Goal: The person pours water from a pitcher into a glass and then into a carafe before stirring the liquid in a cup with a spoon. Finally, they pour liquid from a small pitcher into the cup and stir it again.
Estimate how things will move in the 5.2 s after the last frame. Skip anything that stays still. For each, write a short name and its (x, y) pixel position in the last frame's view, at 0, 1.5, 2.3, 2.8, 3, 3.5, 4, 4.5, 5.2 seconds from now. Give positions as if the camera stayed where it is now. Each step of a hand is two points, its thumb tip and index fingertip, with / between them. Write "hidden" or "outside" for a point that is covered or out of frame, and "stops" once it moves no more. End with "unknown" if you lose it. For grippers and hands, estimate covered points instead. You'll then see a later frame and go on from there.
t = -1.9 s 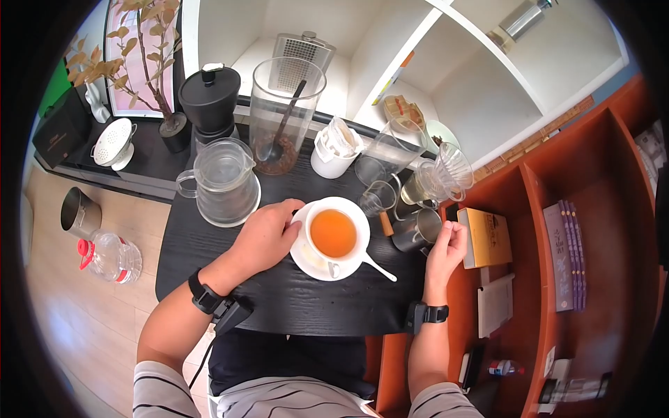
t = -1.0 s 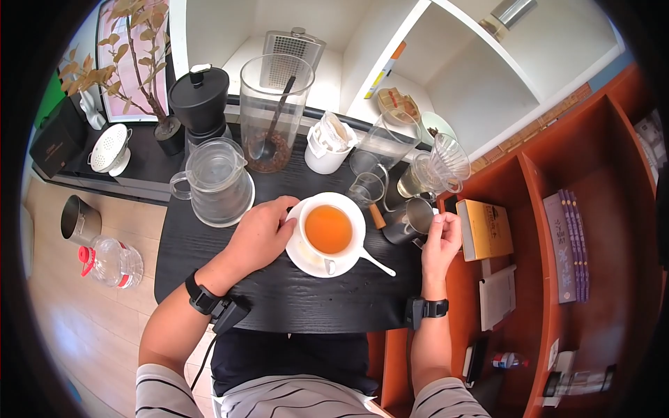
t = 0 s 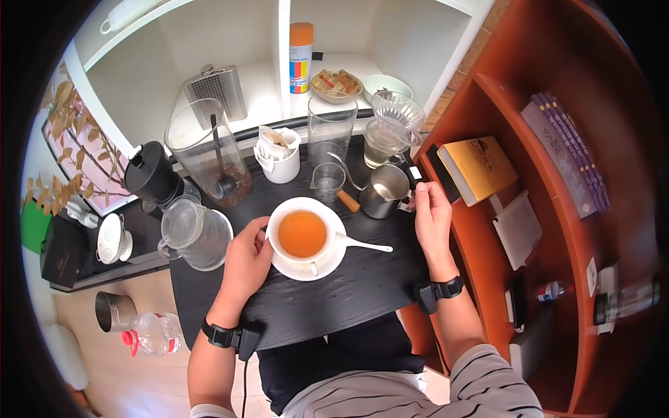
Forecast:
right hand: (421, 183)/(415, 197) (406, 192)/(412, 212) (413, 187)/(411, 208) (415, 210)/(419, 210) (376, 237)/(382, 237) (372, 231)/(377, 233) (370, 230)/(376, 233) stops

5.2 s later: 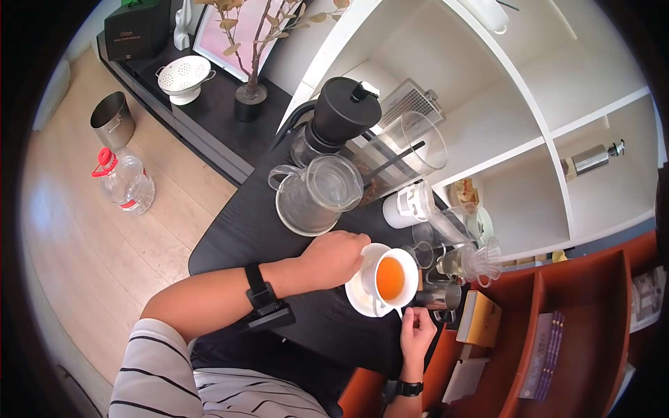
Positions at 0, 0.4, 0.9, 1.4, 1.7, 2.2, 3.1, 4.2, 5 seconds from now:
right hand: (408, 309)/(409, 313) (409, 308)/(409, 313) (408, 308)/(409, 313) (408, 308)/(409, 313) (408, 309)/(409, 314) (409, 310)/(410, 316) (400, 321)/(413, 321) stops

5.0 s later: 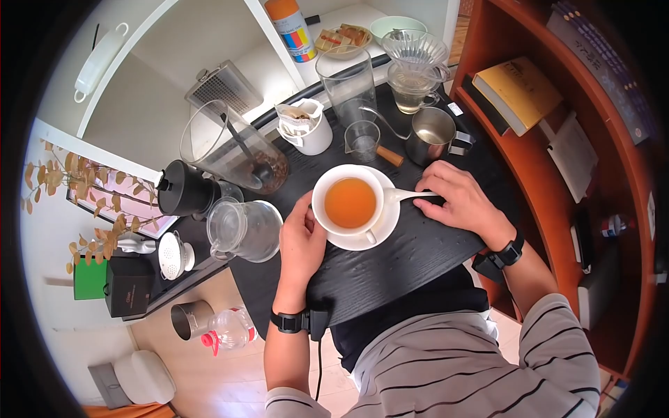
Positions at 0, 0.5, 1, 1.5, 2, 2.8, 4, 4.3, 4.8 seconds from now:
steel gooseneck pitcher: (431, 136) (431, 136) (431, 136) (431, 136) (430, 136) (429, 137) (436, 149) (437, 150) (448, 144)
right hand: (420, 203)/(423, 190) (425, 196)/(430, 185) (475, 134)/(474, 132) (468, 132)/(470, 129) (462, 134)/(462, 132) (459, 139)/(453, 152) (464, 150)/(476, 178) (467, 153)/(477, 180) (475, 156)/(487, 177)

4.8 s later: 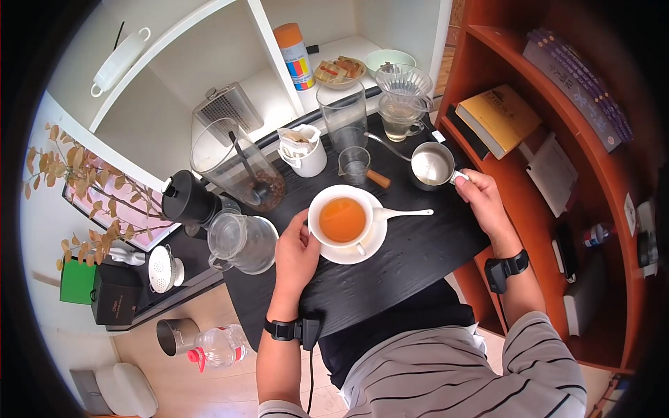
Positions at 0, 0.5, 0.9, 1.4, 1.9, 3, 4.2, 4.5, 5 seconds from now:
steel gooseneck pitcher: (431, 167) (433, 174) (428, 189) (433, 191) (438, 193) (437, 179) (427, 166) (433, 173) (435, 175)

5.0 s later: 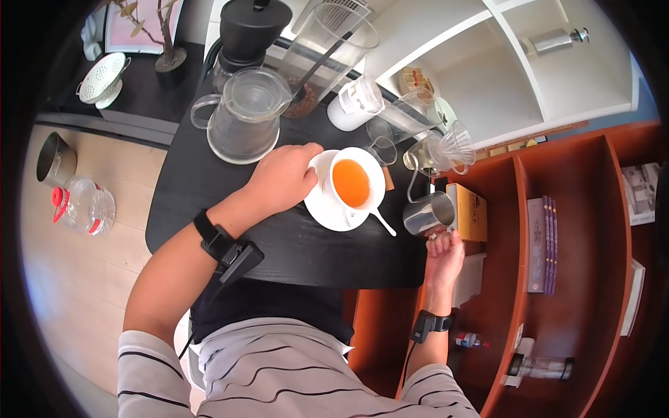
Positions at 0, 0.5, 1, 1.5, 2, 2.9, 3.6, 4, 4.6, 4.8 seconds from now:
steel gooseneck pitcher: (430, 214) (417, 200) stops
white ceramic spoon: (383, 222) (383, 222) (383, 222) (379, 214) (375, 213) (374, 211) (372, 208) (371, 209) stops
right hand: (457, 228)/(449, 247) (436, 218)/(425, 229) (442, 225)/(444, 224) (396, 215)/(396, 215) (390, 217)/(393, 218) (389, 218)/(392, 220) (383, 218)/(388, 219) stops

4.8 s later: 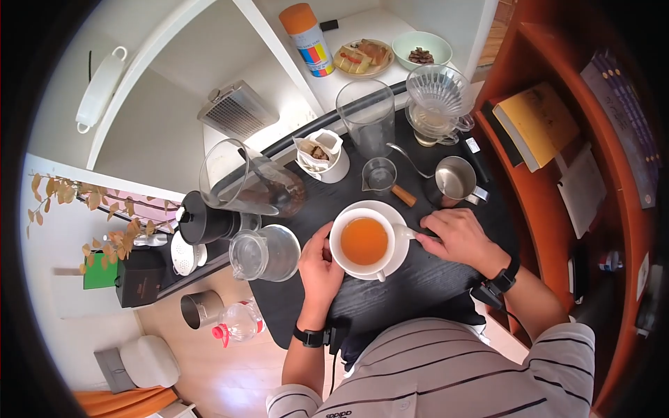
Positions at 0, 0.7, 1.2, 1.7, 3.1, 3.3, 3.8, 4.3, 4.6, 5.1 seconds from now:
left hand: (342, 245)/(333, 223) (340, 245)/(331, 224) (334, 248)/(327, 228) (333, 251)/(327, 235) stops
right hand: (420, 237)/(430, 228) (418, 238)/(427, 229) (416, 239)/(425, 232) (414, 245)/(421, 236) (416, 244)/(415, 237) stops

